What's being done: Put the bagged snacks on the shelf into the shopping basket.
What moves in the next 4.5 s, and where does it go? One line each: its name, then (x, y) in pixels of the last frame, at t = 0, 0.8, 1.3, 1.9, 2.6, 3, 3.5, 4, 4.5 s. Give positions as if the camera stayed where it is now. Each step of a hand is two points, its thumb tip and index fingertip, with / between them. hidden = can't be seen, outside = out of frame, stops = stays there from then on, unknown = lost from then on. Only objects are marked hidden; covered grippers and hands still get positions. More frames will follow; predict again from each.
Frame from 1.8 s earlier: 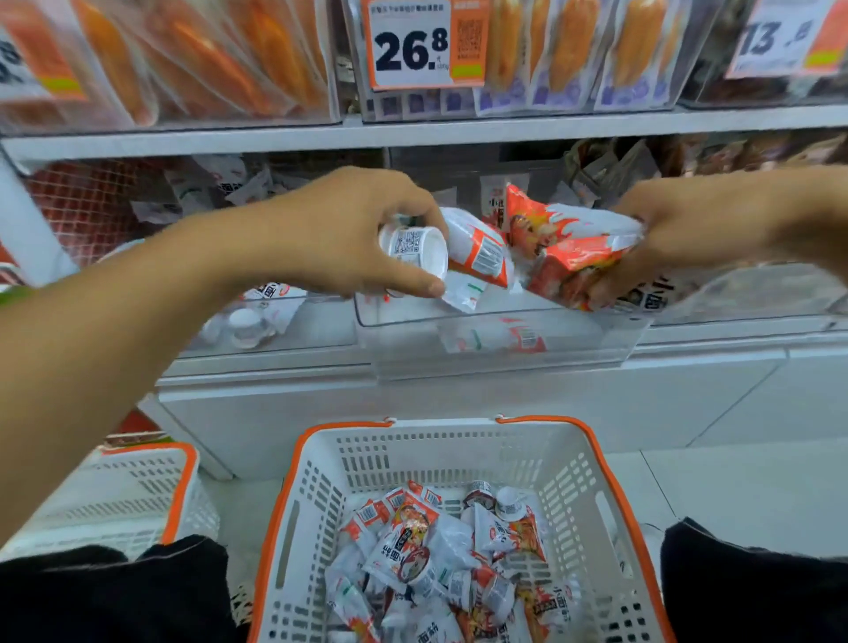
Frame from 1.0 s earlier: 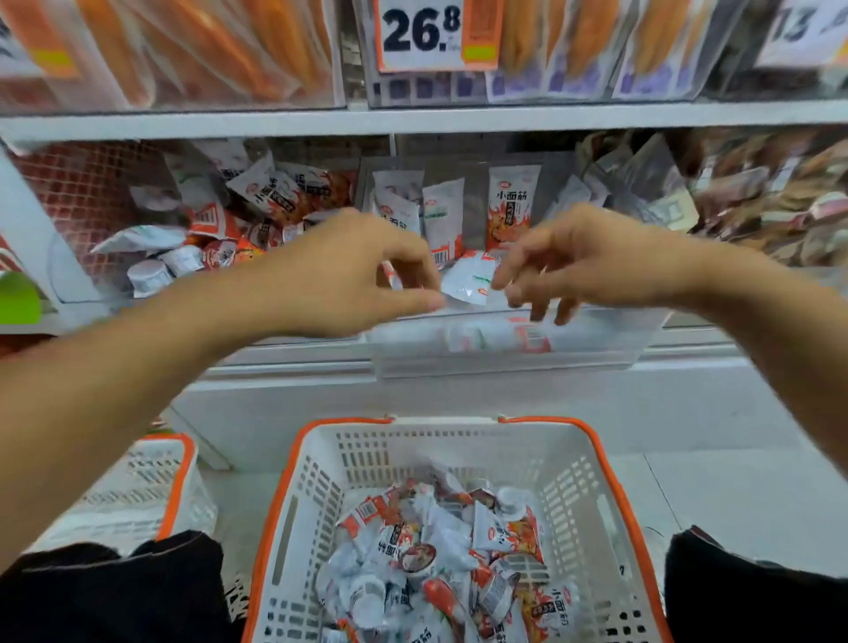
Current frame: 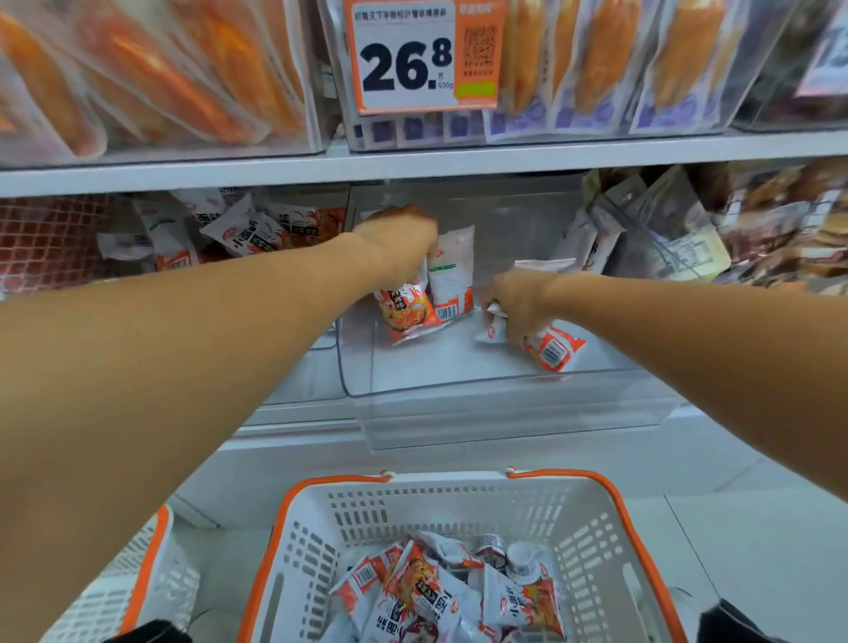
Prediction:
handful of orange-white snack bags: (427, 289) (419, 488) (372, 591) stops
handful of orange-white snack bags: (537, 325) (610, 625) outside hidden hidden hidden hidden hidden hidden
pair of orange-white snack bags: hidden (412, 305) (412, 305) (412, 305) (407, 285) (418, 276) (423, 330) (447, 300) (413, 574)
handful of orange-white snack bags: hidden (594, 322) (594, 322) (523, 296) (505, 299) (501, 299) (517, 305) (561, 279) (535, 527)
left hand: (413, 276)/(424, 259) (431, 536)/(439, 509) (486, 439)/(474, 434) (432, 274)/(408, 197) (434, 336)/(403, 286) (442, 345)/(411, 272) (431, 342)/(422, 293) (457, 291)/(454, 271) (428, 578)/(436, 533)
right hand: (510, 348)/(495, 321) (583, 581)/(508, 524) (541, 361)/(531, 364) (517, 269)/(521, 250) (461, 294)/(499, 262) (482, 318)/(485, 281) (515, 318)/(514, 299) (558, 289)/(578, 294) (525, 602)/(547, 607)

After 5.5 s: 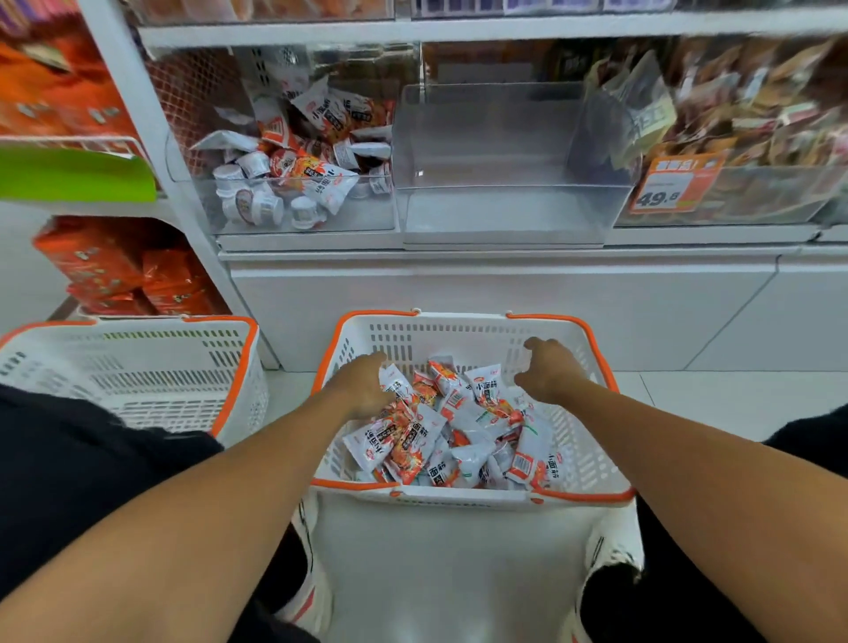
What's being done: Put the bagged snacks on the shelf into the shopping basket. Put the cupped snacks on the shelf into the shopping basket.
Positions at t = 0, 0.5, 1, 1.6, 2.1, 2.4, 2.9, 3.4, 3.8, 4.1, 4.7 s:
white shopping basket with orange rim, holding snacks: (466, 408) (434, 418) (381, 335) stops
clear plastic bin of bagged and cupped snacks: (298, 159) (298, 159) (298, 159) (301, 165) (280, 188) (276, 177) stops
handful of white-orange snack bags: (228, 141) (228, 141) (228, 141) (228, 141) (226, 161) (225, 174) (234, 175) (229, 169) (218, 123) (175, 102) (335, 357)
handful of white-orange snack bags: (322, 109) (322, 109) (322, 109) (322, 109) (322, 109) (299, 137) (300, 149) (309, 150) (291, 123) (304, 139) (400, 323)
left hand: (396, 394)/(381, 352) (277, 401)/(271, 371) (279, 216)/(276, 172) (285, 179)/(284, 183) (268, 196)/(251, 183) (240, 208)/(211, 147) (242, 213)/(224, 160) (213, 190)/(231, 159) (230, 124)/(225, 134) (205, 111)/(209, 103) (258, 128)/(246, 106)
right hand: (519, 374)/(529, 345) (554, 369)/(553, 374) (333, 223)/(325, 192) (350, 165)/(331, 171) (302, 184)/(313, 175) (346, 193)/(277, 97) (349, 178)/(281, 138) (352, 180)/(290, 141) (316, 95)/(286, 110) (317, 141)/(311, 120) (312, 138)/(316, 125)

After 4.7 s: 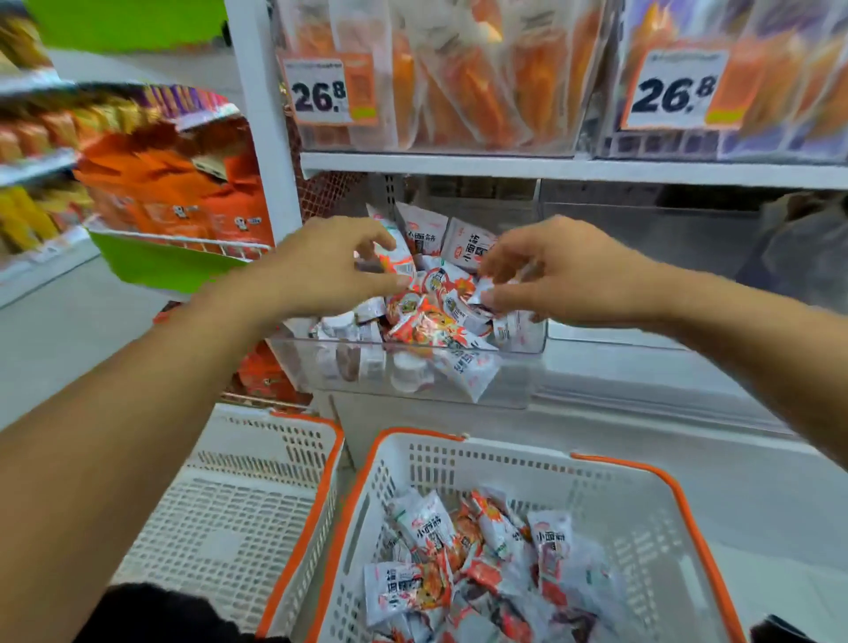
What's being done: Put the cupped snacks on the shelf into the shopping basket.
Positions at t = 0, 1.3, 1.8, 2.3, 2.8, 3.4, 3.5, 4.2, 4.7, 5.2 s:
handful of a snack bag and white cup: (395, 259) (395, 285) outside hidden hidden hidden hidden hidden hidden hidden
orange-white snack bag: (448, 345) (550, 285) outside hidden hidden hidden hidden hidden hidden hidden
handful of small white snack cups: hidden hidden (348, 310) (354, 308) (350, 307) (354, 266) (381, 314) (457, 610) hidden hidden
handful of small white snack cups: hidden hidden (439, 316) (435, 322) (434, 320) (447, 260) (492, 305) (571, 597) hidden hidden
orange-white snack bag: hidden hidden (358, 251) (358, 251) (358, 251) (358, 251) (358, 251) (358, 251) (377, 254) (382, 264)
pair of orange-white snack bags: hidden hidden (456, 245) (456, 245) (456, 245) (456, 245) (456, 245) (456, 245) (431, 246) (452, 241)
left hand: (414, 277)/(399, 244) (419, 332)/(426, 270) (449, 469)/(449, 455) (382, 336)/(382, 288) (344, 332)/(372, 297) (371, 294)/(392, 240) (401, 341)/(431, 282) (462, 346)/(464, 332) (378, 283)/(363, 209) (358, 281)/(362, 249)
right hand: (479, 300)/(480, 278) (520, 303)/(514, 276) (518, 522)/(500, 487) (437, 348)/(386, 279) (454, 352)/(417, 310) (465, 285)/(446, 250) (509, 343)/(491, 302) (494, 394)/(479, 382) (431, 290)/(458, 232) (441, 251)/(455, 246)

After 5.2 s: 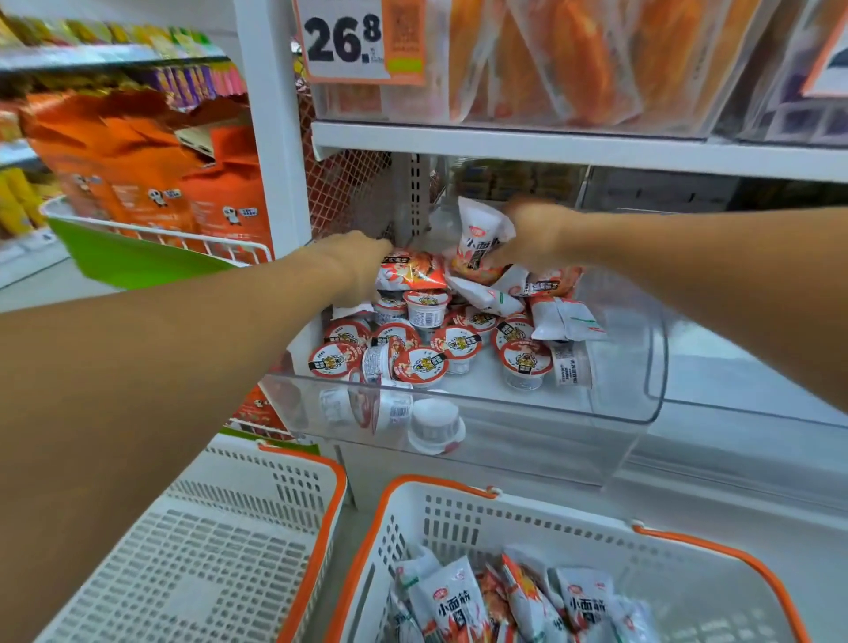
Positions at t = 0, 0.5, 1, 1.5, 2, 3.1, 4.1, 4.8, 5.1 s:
orange-white snack bag: (404, 272) (419, 255) (525, 610) (507, 604) stops
pair of orange-white snack bags: (493, 249) (545, 205) (624, 578) outside stops
handful of red-lidded snack cups: hidden hidden hidden (431, 335) (405, 342) (406, 346) (413, 300) outside outside
handful of small white snack cups: hidden hidden (546, 364) (546, 364) (530, 361) (511, 353) (542, 314) outside outside
left hand: (375, 293)/(383, 253) (388, 226)/(381, 235) outside/(549, 638) (483, 359)/(447, 312) (417, 393)/(425, 313) (423, 362)/(441, 322) (420, 287)/(437, 272) outside (493, 294)/(497, 295)
right hand: (486, 261)/(505, 256) (543, 246)/(561, 231) outside (555, 365)/(543, 299) (520, 389)/(500, 335) (500, 383)/(498, 342) (531, 349)/(508, 306) outside (594, 321)/(589, 328)

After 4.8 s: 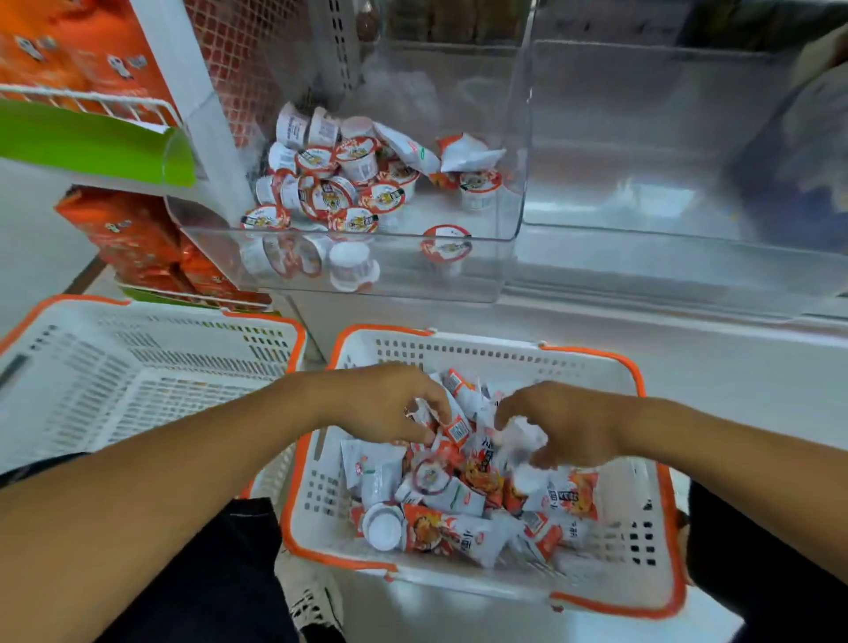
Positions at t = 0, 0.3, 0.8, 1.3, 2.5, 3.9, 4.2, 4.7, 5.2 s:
handful of red-lidded snack cups: hidden (319, 182) (317, 198) (316, 196) (333, 206) (380, 342) (417, 468) stops
handful of red-lidded snack cups: hidden (409, 209) (398, 211) (370, 222) (369, 222) (460, 338) (496, 478) hidden hidden
left hand: (435, 434)/(451, 423) (374, 134)/(380, 135) (322, 239)/(303, 160) (325, 191)/(320, 171) (331, 217)/(322, 196) (366, 356)/(367, 327) (405, 387)/(418, 375) (306, 220)/(295, 182) (303, 182)/(284, 191)
right hand: (527, 466)/(493, 429) (442, 147)/(437, 152) (425, 225)/(418, 209) (333, 227)/(355, 197) (315, 213)/(361, 223) (445, 366)/(441, 351) (467, 448)/(457, 424) (342, 201)/(298, 176) (342, 186)/(373, 200)

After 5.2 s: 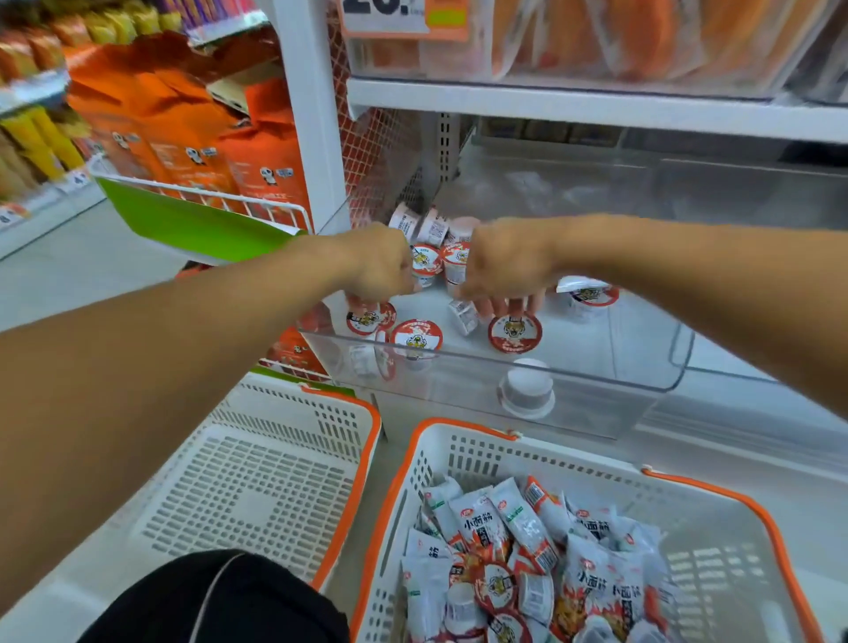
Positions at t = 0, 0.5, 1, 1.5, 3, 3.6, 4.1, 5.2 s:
handful of red-lidded snack cups: (384, 334) (410, 316) (428, 292) (420, 299) (420, 289) (491, 591) outside hidden
handful of red-lidded snack cups: (519, 355) (495, 321) (495, 316) (495, 332) (525, 319) outside outside hidden
white-orange snack bag: (528, 243) (528, 243) (528, 243) (528, 243) (528, 243) (528, 243) hidden (544, 223)
left hand: (415, 285)/(395, 292) (436, 286)/(446, 290) (434, 313)/(433, 259) (423, 320)/(416, 280) (435, 324)/(434, 280) outside/(516, 561) (466, 275)/(458, 266) (472, 274)/(487, 243)
right hand: (460, 297)/(490, 313) (479, 284)/(494, 309) (475, 353)/(457, 271) (472, 352)/(441, 275) (500, 323)/(484, 283) (648, 628)/(574, 578) (564, 299)/(554, 299) (513, 250)/(564, 226)

